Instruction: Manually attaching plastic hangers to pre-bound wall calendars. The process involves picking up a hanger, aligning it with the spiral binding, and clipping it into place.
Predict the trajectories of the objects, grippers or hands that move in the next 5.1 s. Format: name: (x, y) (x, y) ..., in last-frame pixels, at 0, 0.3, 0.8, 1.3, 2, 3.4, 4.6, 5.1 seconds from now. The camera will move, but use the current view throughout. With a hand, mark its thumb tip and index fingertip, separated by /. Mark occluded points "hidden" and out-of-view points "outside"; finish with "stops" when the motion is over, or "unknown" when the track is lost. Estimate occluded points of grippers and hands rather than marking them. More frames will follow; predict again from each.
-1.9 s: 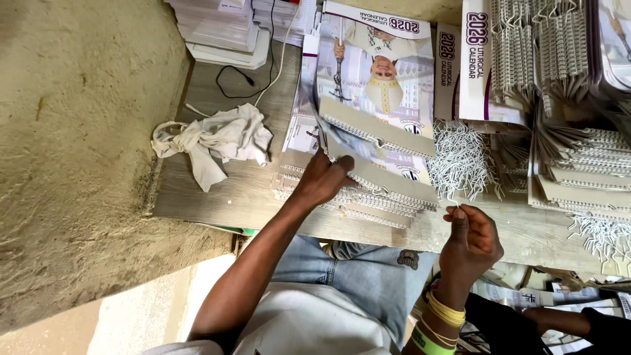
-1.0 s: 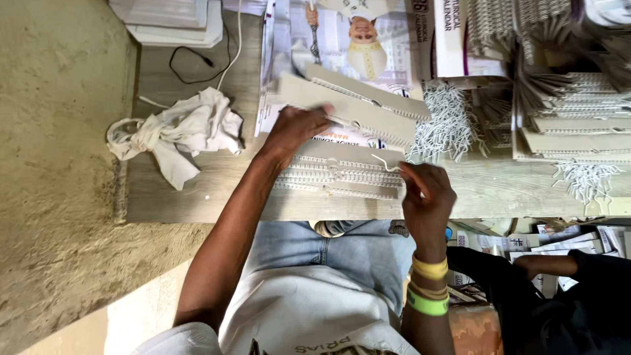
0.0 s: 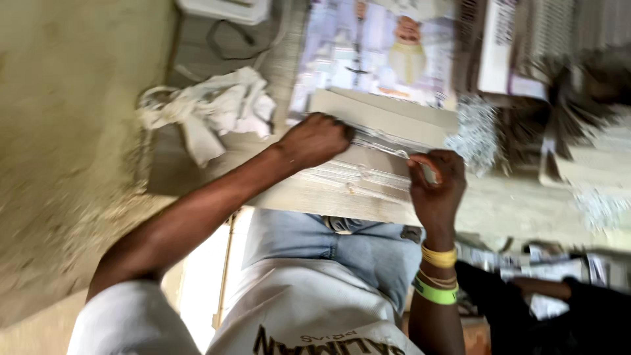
spiral-bound wall calendar: (365, 156) (385, 150) (372, 156) (376, 155) (380, 152) (388, 138) (369, 147) (367, 151)
spiral-bound wall calendar: hidden hidden hidden hidden hidden (387, 159) (371, 171) (368, 187)
white calendar hanger: (399, 154) (405, 176) (368, 183) (365, 184) (387, 178) hidden (383, 166) (372, 174)
white calendar hanger: hidden hidden hidden hidden hidden (442, 178) (477, 190) (386, 189)
left hand: (335, 138)/(336, 143) (341, 172)/(340, 179) (339, 169)/(339, 175) (352, 172)/(348, 176) (379, 168)/(378, 175) (383, 147)/(359, 163) (348, 169)/(350, 172) (341, 185)/(347, 188)
right hand: (410, 160)/(411, 157) (416, 183)/(417, 180) (380, 188)/(379, 189) (373, 182)/(382, 180) (388, 175)/(390, 177) (448, 181)/(448, 182) (488, 193)/(484, 196) (405, 194)/(401, 195)

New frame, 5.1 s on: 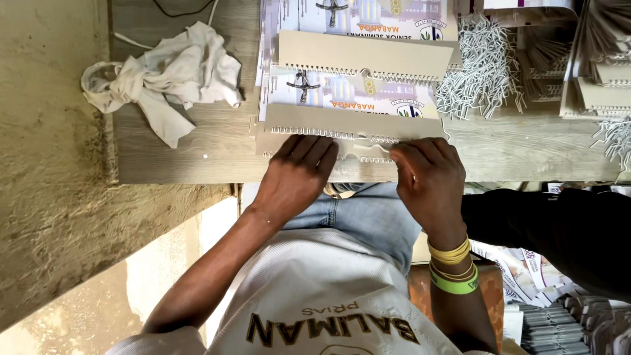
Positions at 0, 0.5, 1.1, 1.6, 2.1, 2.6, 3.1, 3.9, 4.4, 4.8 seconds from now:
spiral-bound wall calendar: (355, 148) (349, 148) (348, 146) (346, 146) (340, 143) (353, 140) (354, 137) (343, 139) (342, 139) (348, 139)
white calendar hanger: (377, 148) (363, 157) (361, 156) (358, 154) (337, 149) (365, 154) (370, 148) (342, 147) (339, 148) (344, 150)
left hand: (324, 150)/(331, 152) (323, 152)/(330, 150) (320, 148)/(327, 148) (321, 148)/(326, 147) (310, 142)/(317, 142) (357, 156)/(358, 156) (347, 143)/(358, 146) (314, 134)/(320, 136) (314, 138)/(316, 140) (327, 143)/(327, 144)
right hand: (398, 151)/(393, 154) (385, 158)/(381, 164) (381, 159)/(376, 164) (377, 160)/(373, 162) (354, 152)/(349, 155) (368, 148)/(368, 146) (370, 142)/(370, 146) (359, 151)/(359, 154) (355, 152)/(354, 156) (353, 156)/(364, 145)

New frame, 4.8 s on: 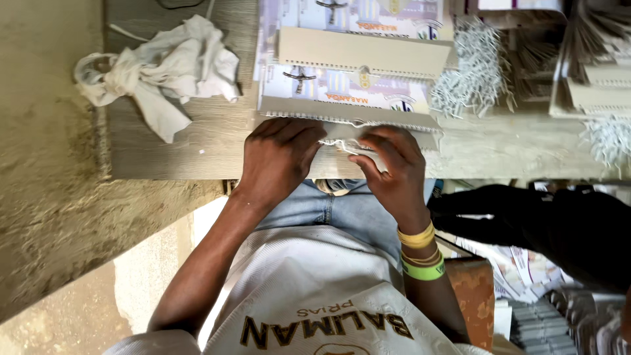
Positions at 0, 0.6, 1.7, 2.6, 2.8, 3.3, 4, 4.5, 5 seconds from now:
spiral-bound wall calendar: (350, 99) (350, 99) (350, 99) (357, 97) (353, 97) (350, 85) stops
spiral-bound wall calendar: (345, 134) (355, 126) (346, 125) (365, 115) (358, 116) (349, 99) stops
spiral-bound wall calendar: hidden hidden hidden (356, 134) (356, 134) (349, 131) (340, 128) (344, 120) (345, 119)
white calendar hanger: (341, 145) (376, 135) (376, 137) (384, 125) (374, 128) (356, 102) stops
white calendar hanger: hidden hidden hidden (451, 142) (440, 169) (368, 134) (340, 135) (345, 134) (360, 129)
left hand: (324, 138)/(324, 140) (350, 127)/(351, 133) (378, 133)/(371, 133) (340, 147)/(348, 130) (312, 133)/(326, 131) (323, 132)/(327, 135) (315, 128)/(319, 130) (338, 126)/(334, 126) (346, 119)/(342, 130)
right hand: (350, 152)/(361, 140) (367, 134)/(369, 135) (369, 131)/(376, 136) (459, 148)/(459, 151) (450, 163)/(450, 167) (385, 134)/(379, 137) (353, 136)/(353, 141) (352, 131)/(360, 129) (359, 125)/(365, 126)

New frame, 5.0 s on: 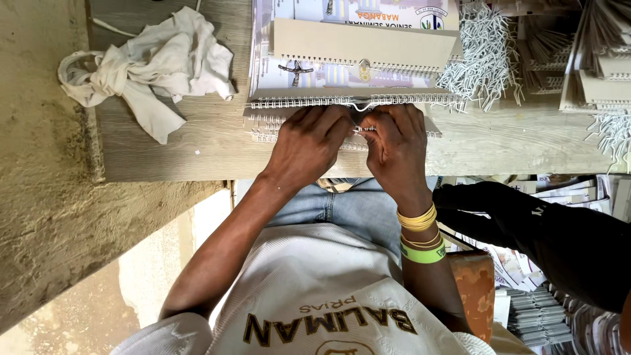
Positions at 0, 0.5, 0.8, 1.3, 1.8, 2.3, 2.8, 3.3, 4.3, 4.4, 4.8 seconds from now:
spiral-bound wall calendar: (353, 83) (353, 83) (353, 83) (361, 96) (370, 81) (365, 67) (350, 88) stops
spiral-bound wall calendar: (353, 101) (353, 101) (353, 101) (370, 117) (377, 97) (365, 77) (349, 109) stops
spiral-bound wall calendar: (345, 119) (343, 116) (345, 117) (375, 130) (379, 107) (363, 84) (347, 119) stops
spiral-bound wall calendar: hidden hidden hidden hidden (369, 117) (341, 111) (346, 142) (345, 143) (340, 134) (343, 133) (340, 128)
white calendar hanger: (361, 106) (361, 106) (361, 106) (377, 109) (389, 111) (370, 89) (355, 119) stops
white calendar hanger: hidden hidden hidden (476, 122) (484, 112) (362, 112) (362, 149) (360, 150) (337, 149) (357, 149) (356, 143)
left hand: (346, 120)/(343, 130) (362, 120)/(349, 126) (376, 130)/(366, 127) (371, 136)/(333, 159) (353, 131)/(356, 116) (311, 97)/(319, 87) (314, 145)/(320, 146) (315, 143)/(322, 148) (324, 136)/(324, 139) (347, 150)/(342, 149) (334, 139)/(346, 144)
right hand: (360, 125)/(366, 126) (364, 122)/(369, 126) (370, 122)/(376, 129) (481, 125)/(481, 121) (481, 118)/(481, 120) (380, 114)/(374, 115) (378, 148)/(373, 151) (378, 150)/(376, 157) (348, 153)/(360, 142) (361, 145)/(364, 142) (360, 135)/(359, 137)

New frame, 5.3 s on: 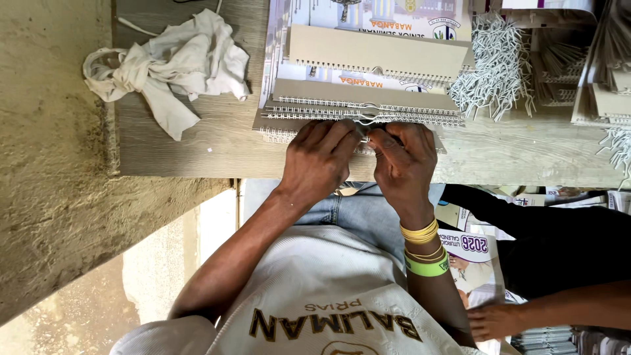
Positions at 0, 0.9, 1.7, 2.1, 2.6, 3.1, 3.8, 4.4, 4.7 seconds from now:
spiral-bound wall calendar: (365, 88) (365, 88) (365, 88) (365, 88) (365, 88) (374, 79) (375, 81) (377, 63) (368, 72)
spiral-bound wall calendar: (365, 108) (365, 108) (365, 108) (365, 108) (365, 108) (370, 92) (373, 95) (378, 71) (365, 83)
spiral-bound wall calendar: (363, 116) (363, 116) (363, 116) (363, 116) (363, 116) (368, 101) (370, 102) (376, 77) (363, 89)
spiral-bound wall calendar: (350, 131) (345, 137) (346, 135) (347, 136) (357, 135) (374, 113) (375, 113) (377, 85) (365, 88)
white calendar hanger: hidden hidden hidden hidden hidden (465, 128) (464, 135) (385, 136) (386, 115)
left hand: (339, 138)/(356, 137) (343, 138)/(353, 141) (352, 131)/(352, 140) (363, 133)/(362, 140) (378, 170)/(365, 158) (356, 96)/(357, 103) (343, 132)/(349, 119) (344, 133)/(367, 83) (342, 126)/(349, 108)
right hand: (374, 135)/(369, 135) (368, 142)/(365, 141) (368, 139)/(368, 140) (373, 135)/(375, 140) (377, 133)/(381, 131) (469, 136)/(475, 132) (481, 143)/(478, 141) (400, 137)/(395, 130) (395, 118)/(393, 118)

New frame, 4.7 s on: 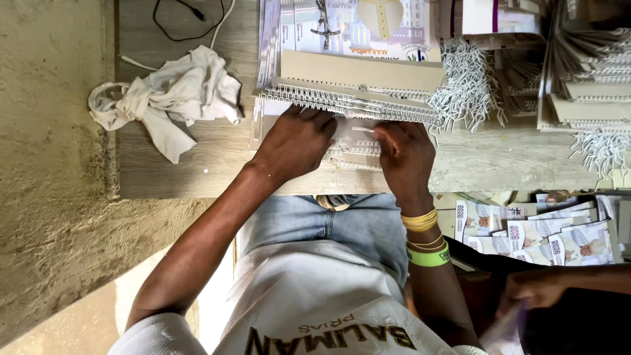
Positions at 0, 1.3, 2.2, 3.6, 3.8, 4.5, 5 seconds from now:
spiral-bound wall calendar: (345, 128) (341, 129) (335, 127) (340, 113) (341, 112) (345, 121) (357, 123)
white calendar hanger: (368, 129) (358, 135) (336, 131) (358, 122) (359, 122) hidden hidden
left hand: (328, 141)/(334, 125) (333, 132)/(329, 133) (312, 122)/(310, 133) (341, 121)/(350, 124) (342, 116)/(348, 123) (372, 152)/(372, 147) (371, 148)/(385, 130)
right hand: (377, 132)/(374, 132) (370, 138)/(373, 139) (344, 136)/(349, 136) (363, 119)/(360, 122) (363, 119)/(362, 122) (409, 116)/(405, 116) (443, 150)/(443, 149)

